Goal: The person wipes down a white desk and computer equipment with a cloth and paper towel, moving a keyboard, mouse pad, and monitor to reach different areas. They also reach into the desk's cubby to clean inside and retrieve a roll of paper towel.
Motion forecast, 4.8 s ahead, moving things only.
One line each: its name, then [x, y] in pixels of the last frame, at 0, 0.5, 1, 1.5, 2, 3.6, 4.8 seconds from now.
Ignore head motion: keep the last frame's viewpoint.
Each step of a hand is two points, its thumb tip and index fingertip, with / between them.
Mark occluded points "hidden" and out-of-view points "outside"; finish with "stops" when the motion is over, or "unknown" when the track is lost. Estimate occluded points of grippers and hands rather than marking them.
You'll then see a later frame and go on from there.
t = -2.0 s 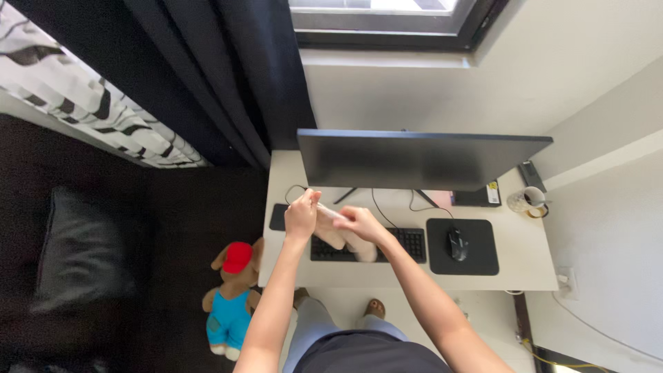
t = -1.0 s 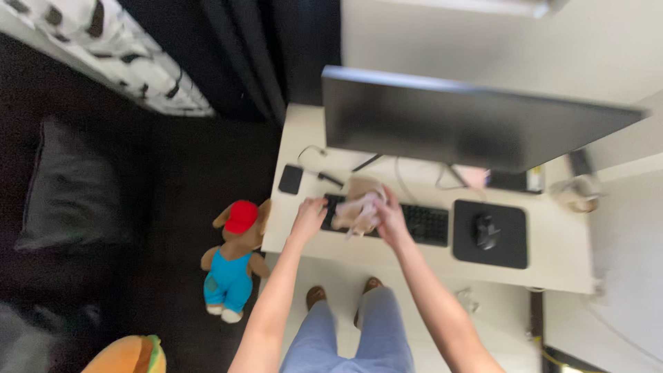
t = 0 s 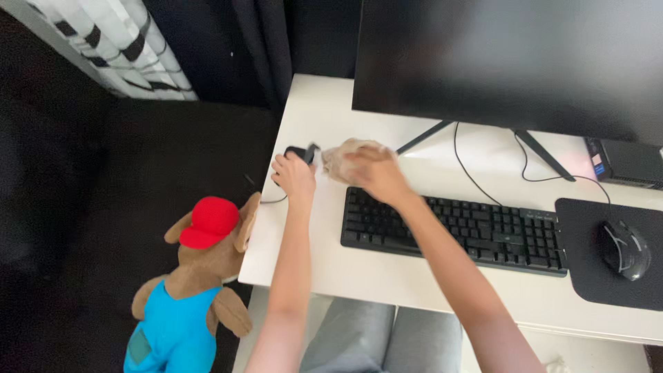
beige cleaning cloth: [347, 160] [334, 126] [326, 104] [325, 95] [328, 111] [364, 266] [376, 205]
black keyboard: [454, 231] [454, 231] [454, 231] [454, 231] [454, 231] [454, 231] [389, 106]
black smartphone: [296, 156] [334, 122] [291, 96] [284, 113] [278, 133] [308, 182] [308, 182]
small black wired webcam: [310, 153] [336, 119] [279, 115] [277, 119] [272, 125] [317, 178] [317, 178]
left hand: [313, 166]/[291, 158] [348, 141]/[322, 128] [298, 129]/[277, 131] [296, 136]/[274, 133] [290, 146]/[270, 140] [364, 197]/[345, 181] [308, 113]/[309, 94]
right hand: [354, 173]/[346, 157] [402, 109]/[406, 114] [314, 100]/[318, 88] [309, 100]/[314, 86] [317, 127]/[317, 108] [379, 276]/[359, 249] [362, 220]/[359, 203]

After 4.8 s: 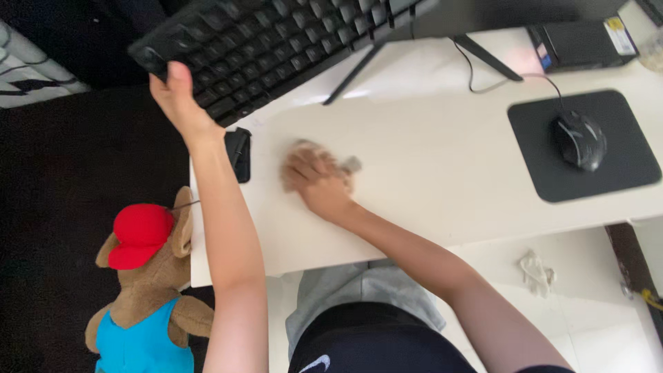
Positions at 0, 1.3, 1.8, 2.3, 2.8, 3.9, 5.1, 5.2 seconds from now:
beige cleaning cloth: [314, 166] [335, 144] [404, 109] [460, 114] [449, 146] [428, 212] [340, 248] [341, 249]
black keyboard: [285, 47] [405, 44] [472, 50] [459, 59] [437, 82] [377, 133] [329, 159] [327, 158]
left hand: [179, 75]/[180, 50] [270, 60]/[265, 59] [330, 61]/[322, 64] [336, 60]/[328, 69] [316, 86]/[312, 90] [246, 153]/[256, 148] [240, 215]/[195, 204] [251, 216]/[198, 201]
right hand: [303, 185]/[296, 168] [336, 153]/[320, 141] [384, 92]/[382, 78] [432, 128]/[437, 122] [447, 138]/[448, 120] [421, 226]/[415, 209] [311, 234]/[318, 210] [310, 237]/[316, 211]

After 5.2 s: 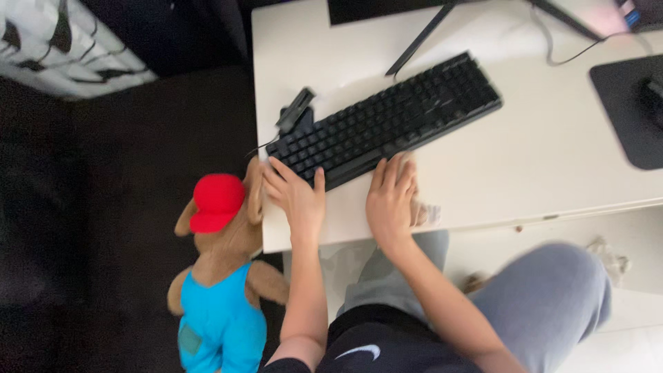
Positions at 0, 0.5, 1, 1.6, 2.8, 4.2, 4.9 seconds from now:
beige cleaning cloth: [414, 197] [451, 146] [548, 177] [575, 129] [588, 100] [579, 36] [575, 27]
black keyboard: [385, 119] [379, 104] stops
black wired mouse: [654, 100] [654, 100] [654, 100] [662, 97] outside outside outside
black mouse pad: [630, 110] [630, 110] [630, 110] [652, 110] outside outside outside
left hand: [323, 169]/[275, 155] [553, 170]/[541, 128] [595, 108]/[554, 100] outside/[630, 57] outside outside outside
right hand: [381, 187]/[387, 161] [456, 163]/[456, 140] [519, 173]/[522, 156] [569, 163]/[577, 141] [574, 108]/[571, 87] [583, 20]/[576, 13] [570, 39]/[565, 31]

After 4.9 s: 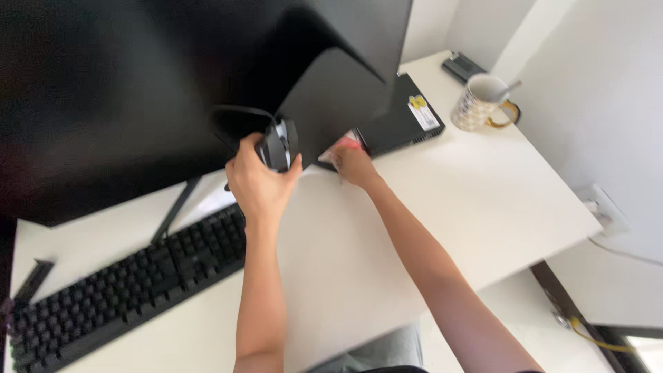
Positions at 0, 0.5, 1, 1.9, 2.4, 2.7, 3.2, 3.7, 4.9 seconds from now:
beige cleaning cloth: [340, 153] [375, 204] [404, 170] [502, 228] [429, 284] [532, 224] [496, 230] [458, 237] [510, 142]
black wired mouse: [278, 145] [256, 145] [276, 150] [306, 178] [334, 176] [325, 174] [329, 173] [351, 219] [451, 175]
black mouse pad: [331, 104] [303, 114] [326, 135] [345, 194] [367, 211] [371, 196] [361, 217] [350, 278] [410, 280]
coffee mug with gold handle and spoon: [481, 103] [481, 103] [481, 103] [481, 103] [481, 103] [481, 103] [481, 103] [481, 103] [517, 76]
left hand: [297, 158]/[263, 140] [291, 158]/[247, 140] [303, 168]/[276, 138] [309, 194]/[303, 156] [327, 178]/[337, 168] [318, 175]/[329, 161] [317, 178]/[336, 171] [359, 230]/[362, 210] [512, 116]/[501, 60]
right hand: [339, 165]/[335, 157] [361, 220]/[360, 196] [403, 176]/[395, 171] [496, 238]/[486, 225] [421, 292]/[421, 273] [527, 239]/[528, 222] [361, 276]/[355, 256] [436, 240]/[428, 220] [508, 147]/[508, 130]

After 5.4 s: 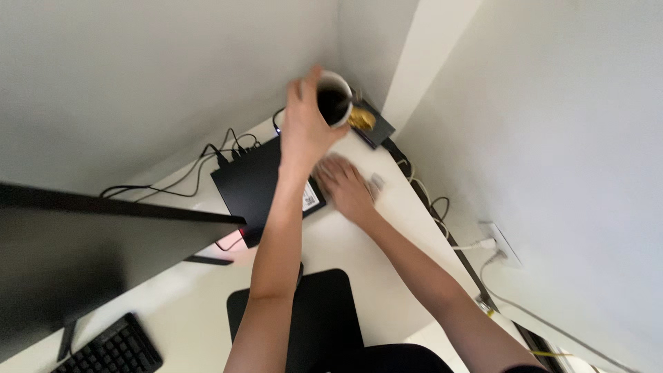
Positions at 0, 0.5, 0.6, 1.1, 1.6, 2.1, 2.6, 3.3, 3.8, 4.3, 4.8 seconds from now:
beige cleaning cloth: [346, 176] [329, 142] [333, 147] [415, 138] [401, 138] [377, 154] [389, 170] [405, 192] [416, 231] [331, 253] [264, 204]
coffee mug with gold handle and spoon: [331, 102] [296, 100] [300, 101] [357, 167] [354, 181] stops
black power adapter brick: [373, 124] [373, 124] [373, 124] [373, 124] [373, 124] [354, 90] [339, 82] [365, 112] [361, 117] stops
black mini PC with stickers: [261, 192] [261, 192] [261, 192] [261, 192] [261, 192] [261, 192] [261, 192] [261, 192] [261, 192] [283, 183] [272, 183]
left hand: [345, 130]/[317, 72] [315, 124]/[279, 69] [320, 129]/[286, 75] [363, 192]/[356, 139] [358, 145]/[352, 109] [351, 109]/[366, 80] [335, 108]/[355, 73] [362, 122]/[383, 109] [326, 151]/[331, 121] [268, 230]/[258, 232] [274, 245]/[253, 229]
right hand: [330, 188]/[322, 169] [304, 137]/[304, 126] [326, 154]/[320, 146] [420, 141]/[419, 132] [404, 130]/[401, 121] [378, 154]/[369, 143] [310, 109]/[320, 91] [412, 199]/[398, 190] [399, 210]/[393, 207] [314, 235]/[328, 206] [237, 225]/[230, 215]

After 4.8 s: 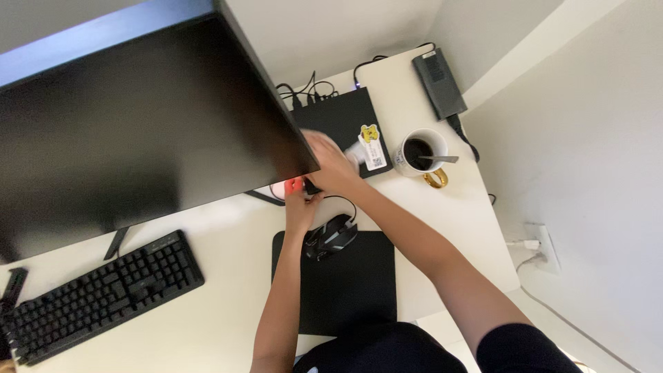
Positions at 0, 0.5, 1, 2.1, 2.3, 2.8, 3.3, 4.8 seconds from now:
beige cleaning cloth: [337, 152] [331, 150] [369, 186] [358, 150] [368, 156] [402, 227] [415, 238] [415, 238]
coffee mug with gold handle and spoon: [420, 153] [420, 153] [420, 153] [420, 153] [420, 153] [420, 153] [432, 163] [420, 182]
black power adapter brick: [439, 84] [439, 84] [439, 84] [439, 84] [439, 84] [439, 84] [439, 84] [436, 103]
black mini PC with stickers: [340, 133] [344, 128] [341, 136] [338, 106] [343, 105] [353, 116] [360, 118] [380, 118]
left hand: [325, 195]/[307, 173] [321, 190]/[307, 174] [324, 186]/[311, 173] [302, 140]/[306, 136] [313, 149]/[315, 144] [331, 164]/[329, 163] [336, 164]/[326, 149] [359, 159]/[343, 140]
right hand: [305, 166]/[300, 154] [323, 158]/[324, 143] [374, 187]/[378, 166] [343, 138]/[354, 116] [364, 159]/[375, 131] [404, 221]/[409, 208] [443, 195]/[441, 196] [440, 140]/[462, 119]

